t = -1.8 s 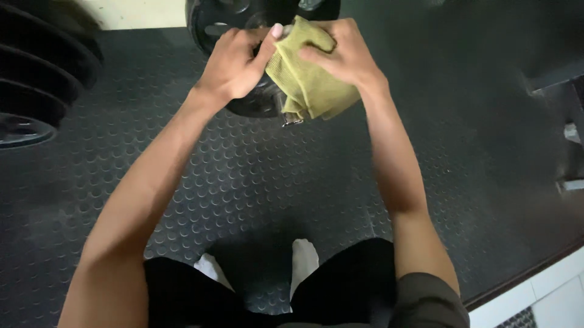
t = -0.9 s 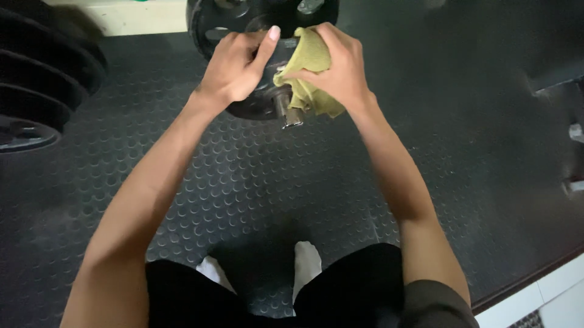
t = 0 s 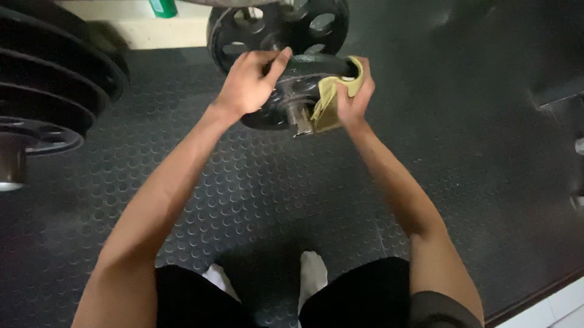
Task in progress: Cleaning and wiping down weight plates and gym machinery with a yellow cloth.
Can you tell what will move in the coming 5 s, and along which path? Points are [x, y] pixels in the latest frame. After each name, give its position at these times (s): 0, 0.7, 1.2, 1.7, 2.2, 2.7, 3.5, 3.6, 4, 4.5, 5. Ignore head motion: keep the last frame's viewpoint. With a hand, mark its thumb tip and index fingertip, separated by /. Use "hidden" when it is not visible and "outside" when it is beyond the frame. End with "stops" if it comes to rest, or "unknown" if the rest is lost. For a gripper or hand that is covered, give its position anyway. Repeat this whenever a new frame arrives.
yellow cloth: [334, 97] [334, 99] [324, 96] [343, 96] [319, 87] [331, 93] [339, 97] [338, 97] [332, 102] [330, 94] [332, 95]
left hand: [288, 52]/[283, 60] [284, 49]/[281, 56] [286, 53]/[286, 60] [306, 49]/[298, 54] [303, 53]/[297, 58] [304, 53]/[298, 58] [300, 51]/[294, 57] [300, 51]/[293, 56] [327, 87]/[323, 77] [320, 174]/[315, 166] [270, 140]/[295, 135]
right hand: [343, 78]/[350, 58] [331, 85]/[343, 54] [311, 74]/[325, 50] [357, 77]/[353, 60] [294, 88]/[321, 36] [307, 91]/[318, 58] [322, 93]/[328, 74] [323, 89]/[335, 55] [316, 97]/[316, 65] [317, 87]/[327, 52] [316, 90]/[325, 74]

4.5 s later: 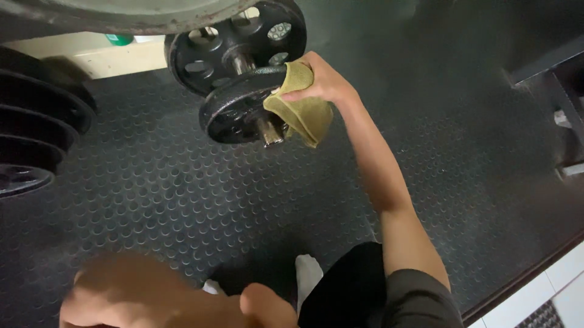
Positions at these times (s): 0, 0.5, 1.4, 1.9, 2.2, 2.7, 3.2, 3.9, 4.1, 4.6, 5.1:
yellow cloth: [301, 106] [303, 106] [285, 99] [288, 111] [293, 111] [305, 107] [300, 112] [284, 110] [288, 113] [296, 109] [283, 114]
left hand: [264, 196]/[265, 187] [211, 171]/[245, 159] [238, 74]/[237, 69] [250, 83]/[253, 83] [249, 79]/[251, 89] [257, 75]/[254, 72] [254, 80]/[249, 79] stops
right hand: [287, 101]/[292, 67] [286, 104]/[294, 87] [294, 64]/[289, 58] [270, 125]/[256, 76] [274, 111]/[279, 74] [313, 94]/[307, 82] [276, 110]/[268, 68] [260, 119]/[276, 60] [273, 94]/[275, 64] [272, 106]/[272, 77] [268, 96]/[269, 60]

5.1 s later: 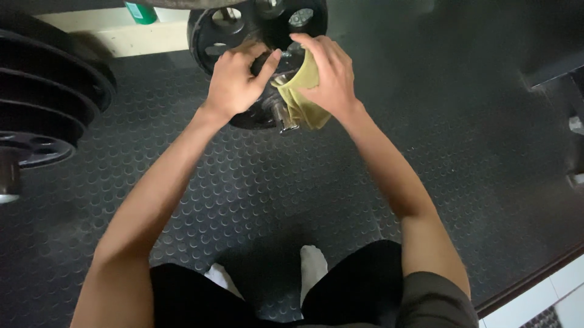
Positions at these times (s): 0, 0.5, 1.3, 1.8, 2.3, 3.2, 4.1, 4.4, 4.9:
yellow cloth: [304, 93] [306, 90] [306, 87] [308, 89] [307, 89] [309, 90] [303, 72] [302, 86] [304, 84]
left hand: [278, 56]/[271, 54] [210, 17]/[217, 37] unknown
right hand: [289, 75]/[295, 35] [289, 74]/[301, 35] [290, 73]/[301, 37] [290, 74]/[304, 37] [294, 72]/[306, 38] [297, 77]/[305, 36] [272, 62]/[313, 16] [283, 88]/[289, 52] [285, 80]/[292, 50]

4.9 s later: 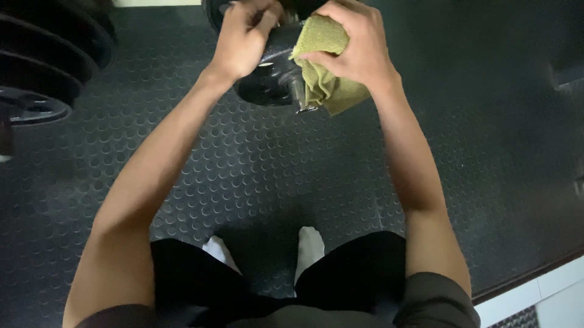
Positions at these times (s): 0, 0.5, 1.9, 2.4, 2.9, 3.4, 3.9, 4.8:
yellow cloth: [325, 64] [322, 71] [313, 76] [314, 77] [315, 78] [318, 74] [326, 66] [351, 36]
small black weight plate: [287, 67] [284, 75] [272, 80] [275, 79] [278, 79] [281, 72] [284, 61] [283, 68]
left hand: [273, 13]/[278, 18] [278, 25]/[285, 25] [235, 38]/[258, 26] unknown
right hand: [304, 57]/[316, 23] [299, 62]/[308, 34] [291, 69]/[313, 28] unknown

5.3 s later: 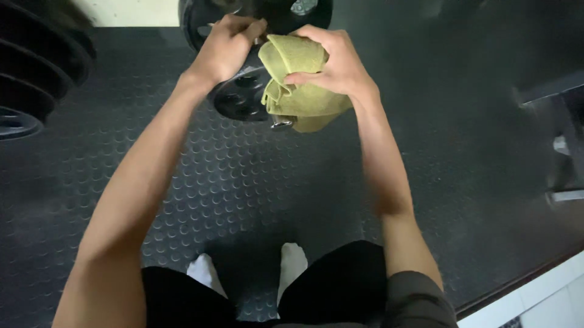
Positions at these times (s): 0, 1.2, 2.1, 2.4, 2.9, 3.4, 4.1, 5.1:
yellow cloth: [301, 82] [305, 64] [313, 84] [295, 73] [305, 76] [301, 75] [320, 86] [316, 106]
small black weight plate: [266, 84] [267, 81] [286, 78] [292, 84] [282, 80] [275, 80] [282, 81] [282, 98]
left hand: [260, 23]/[265, 28] [260, 9]/[268, 17] [274, 15]/[267, 41] [268, 30]/[268, 32] [274, 26]/[274, 28] [280, 33]/[282, 32] [293, 54]/[282, 46] [267, 78]/[258, 70]
right hand: [285, 83]/[289, 42] [304, 37]/[339, 21] [339, 70]/[336, 49] [299, 36]/[299, 23] [283, 71]/[294, 30] [282, 69]/[306, 29] [318, 70]/[330, 48] [330, 81]/[328, 80]

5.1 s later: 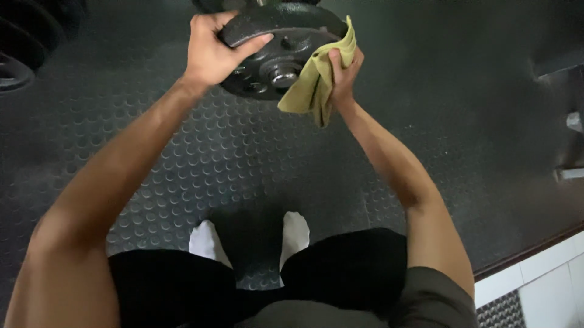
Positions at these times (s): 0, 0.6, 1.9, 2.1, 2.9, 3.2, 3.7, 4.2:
yellow cloth: [318, 77] [327, 141] [309, 160] [329, 157] [328, 86] outside [311, 16] [316, 79]
small black weight plate: [283, 58] [289, 131] [278, 165] [270, 167] [278, 166] stops
large black weight plate: outside outside outside outside outside outside outside [286, 37]
left hand: [267, 41]/[258, 31] [274, 120]/[260, 113] [268, 137]/[269, 135] [254, 138]/[254, 134] [243, 56]/[239, 51] [186, 3]/outside outside outside/[201, 7]
right hand: [335, 50]/[333, 49] [335, 116]/[333, 118] [297, 147]/[310, 137] [332, 144]/[332, 134] [355, 66]/[346, 67] outside outside [353, 52]/[330, 38]

